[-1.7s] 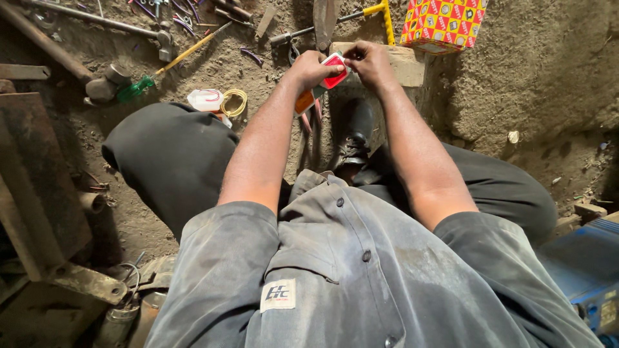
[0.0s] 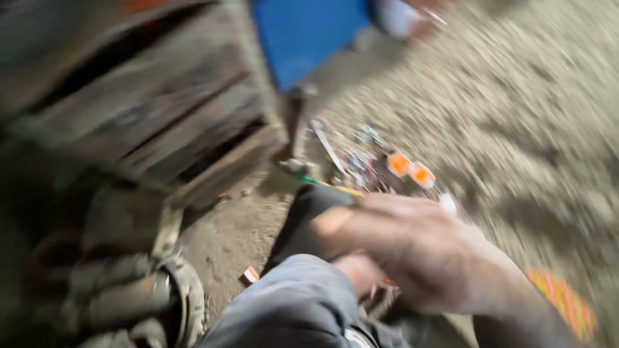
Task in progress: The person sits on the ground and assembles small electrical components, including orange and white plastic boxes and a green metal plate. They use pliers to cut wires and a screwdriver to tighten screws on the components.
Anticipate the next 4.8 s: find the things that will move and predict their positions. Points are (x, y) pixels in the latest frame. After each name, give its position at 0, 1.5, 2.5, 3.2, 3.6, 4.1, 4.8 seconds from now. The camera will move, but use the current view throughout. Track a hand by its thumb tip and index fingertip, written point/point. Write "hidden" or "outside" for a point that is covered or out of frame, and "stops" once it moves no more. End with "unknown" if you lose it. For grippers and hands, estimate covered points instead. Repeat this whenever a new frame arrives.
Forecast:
green metal plate with red and orange lamps: hidden (455, 278) (402, 287) (400, 286) (399, 289) (400, 290) (397, 285)
red-handled pliers: (374, 293) (374, 293) (374, 293) (374, 293) (384, 301) (371, 311) (453, 317)
left hand: (384, 281)/(357, 255) (353, 175)/(331, 157) (434, 295)/(421, 289) (427, 294)/(416, 288) (426, 297)/(417, 289) (435, 294)/(421, 291) (429, 285)/(420, 285)
right hand: (369, 274)/(341, 232) (280, 284)/(271, 251) (495, 294)/(501, 277) (426, 314)/(423, 309) (356, 301)/(374, 285) (359, 334)/(363, 328) (439, 331)/(430, 334)

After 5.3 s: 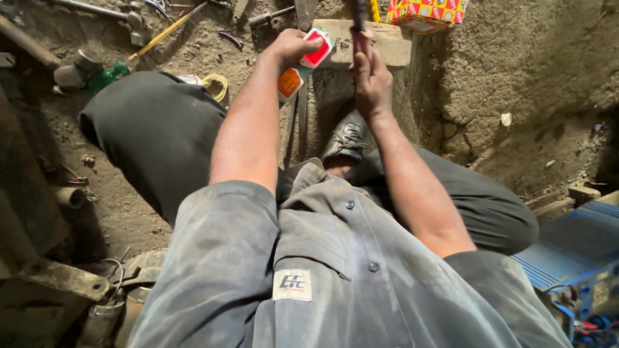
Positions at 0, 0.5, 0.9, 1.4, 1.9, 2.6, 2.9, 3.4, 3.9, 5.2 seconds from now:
green metal plate with red and orange lamps: (303, 69) (305, 70) (304, 69) (306, 66) (307, 65) (298, 64) (309, 41) (312, 17) (314, 25) (334, 17)
red-handled pliers: (361, 35) (366, 32) (355, 45) (345, 36) (343, 42) (348, 87) (335, 107) (337, 114) stops
left hand: (327, 40)/(321, 46) (326, 42)/(319, 47) (324, 41)/(318, 47) (329, 36)/(322, 42) (329, 38)/(322, 43) (316, 31)/(310, 29) (301, 7)/outside (283, 14)/(286, 13) (288, 33)/(286, 30) (316, 41)/(300, 25)
right hand: (358, 59)/(356, 61) (360, 55)/(360, 53) (356, 57)/(360, 56) (350, 55)/(358, 52) (349, 56)/(357, 53) (349, 100)/(360, 101) (345, 108)/(356, 107) (333, 47)/(345, 45) (347, 57)/(349, 52) (327, 26)/(327, 23)

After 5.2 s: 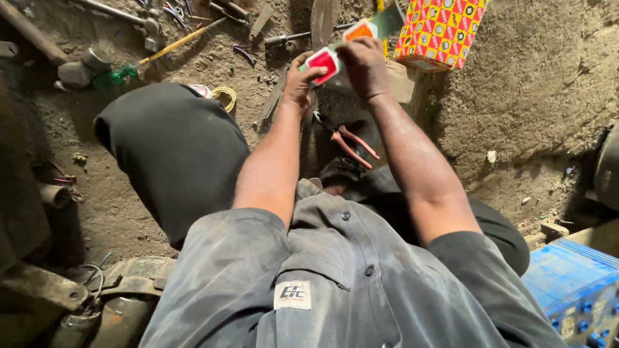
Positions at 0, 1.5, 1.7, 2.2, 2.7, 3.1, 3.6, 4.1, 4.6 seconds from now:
red-handled pliers: (341, 136) (341, 136) (341, 136) (342, 135) (369, 92) (364, 53) (356, 71) (365, 42) (354, 69)
left hand: (327, 66)/(312, 48) (328, 65)/(315, 52) (328, 64)/(316, 51) (329, 62)/(317, 47) (330, 59)/(319, 46) (331, 59)/(318, 45) (332, 56)/(322, 42) (332, 57)/(321, 44) (332, 54)/(325, 41)
right hand: (340, 53)/(340, 51) (337, 55)/(337, 51) (349, 64)/(348, 60) (342, 145)/(353, 135) (367, 107)/(369, 112) (367, 69)/(368, 62) (358, 74)/(365, 78) (370, 56)/(370, 58) (354, 70)/(363, 77)

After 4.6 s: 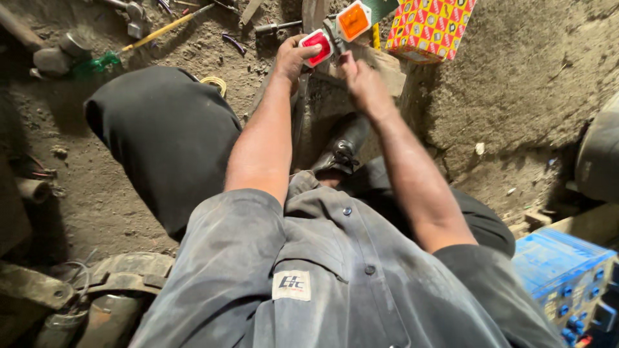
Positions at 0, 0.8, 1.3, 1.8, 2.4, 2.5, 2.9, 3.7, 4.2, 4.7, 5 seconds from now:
green metal plate with red and orange lamps: (339, 32) outside outside outside outside outside outside outside outside stops
red-handled pliers: (344, 56) (315, 117) (284, 122) stops
screwdriver with green handle and yellow shaft: (141, 43) (141, 43) (141, 43) (141, 43) (155, 49) (150, 38) outside outside outside (344, 14) outside
left hand: (321, 43)/(315, 30) outside outside outside (155, 60)/(153, 56) (154, 55)/(154, 52) outside (262, 24)/outside (261, 28)/outside (260, 28)/(271, 31) (261, 12)/outside
right hand: (344, 60)/(353, 67) (326, 115)/(335, 118) outside outside outside outside outside outside outside outside outside

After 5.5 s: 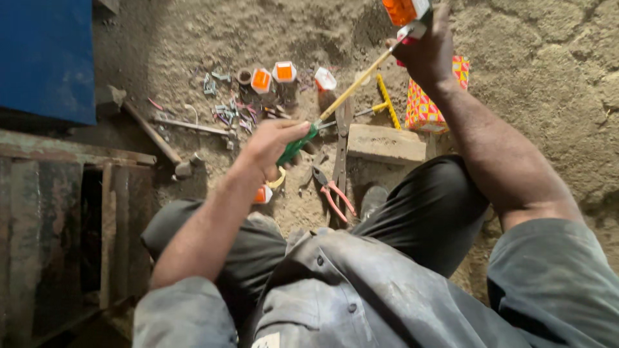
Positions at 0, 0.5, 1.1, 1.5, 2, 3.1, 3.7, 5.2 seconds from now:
green metal plate with red and orange lamps: (411, 21) (411, 25) (431, 34) (467, 48) (422, 53) (437, 26) (438, 17) (430, 27)
screwdriver with green handle and yellow shaft: (339, 101) (333, 86) (354, 110) (370, 114) (362, 120) (363, 110) (358, 103) (349, 96)
left hand: (304, 125)/(307, 128) (310, 118)/(307, 107) (319, 132)/(320, 124) (334, 132)/(338, 135) (334, 139)/(335, 135) (335, 137)/(335, 126) (330, 126)/(332, 120) (328, 118)/(322, 117)
right hand: (392, 42)/(424, 8) (398, 43)/(426, 18) (413, 57)/(446, 27) (441, 78)/(476, 49) (419, 79)/(440, 52) (425, 56)/(450, 29) stops

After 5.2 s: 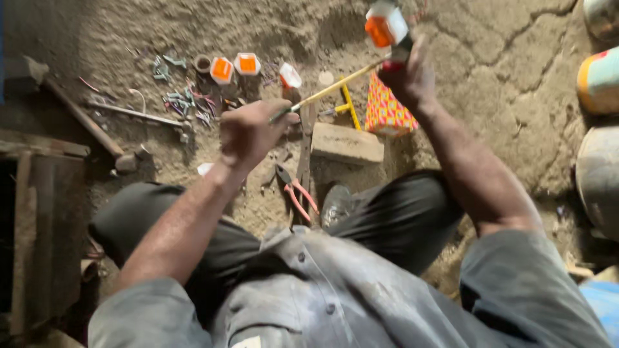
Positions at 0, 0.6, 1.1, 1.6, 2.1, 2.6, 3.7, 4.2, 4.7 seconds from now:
green metal plate with red and orange lamps: (391, 39) (402, 37) (403, 39) (400, 45) (407, 40) (366, 79) (331, 131) stops
screwdriver with green handle and yellow shaft: (319, 95) (325, 96) (324, 94) (330, 100) (329, 100) (307, 121) (309, 162) (306, 163) (305, 159)
left hand: (297, 115)/(291, 114) (309, 124)/(303, 118) (312, 114)/(298, 112) (312, 129)/(309, 118) (314, 126)/(306, 118) (282, 137)/(287, 138) (293, 173)/(297, 175) (290, 173)/(293, 176) (285, 165)/(288, 171)
right hand: (386, 61)/(411, 42) (400, 61)/(419, 39) (393, 66)/(414, 47) (394, 68)/(413, 48) (395, 67)/(418, 42) (352, 92)/(363, 70) (335, 147)/(350, 136) stops

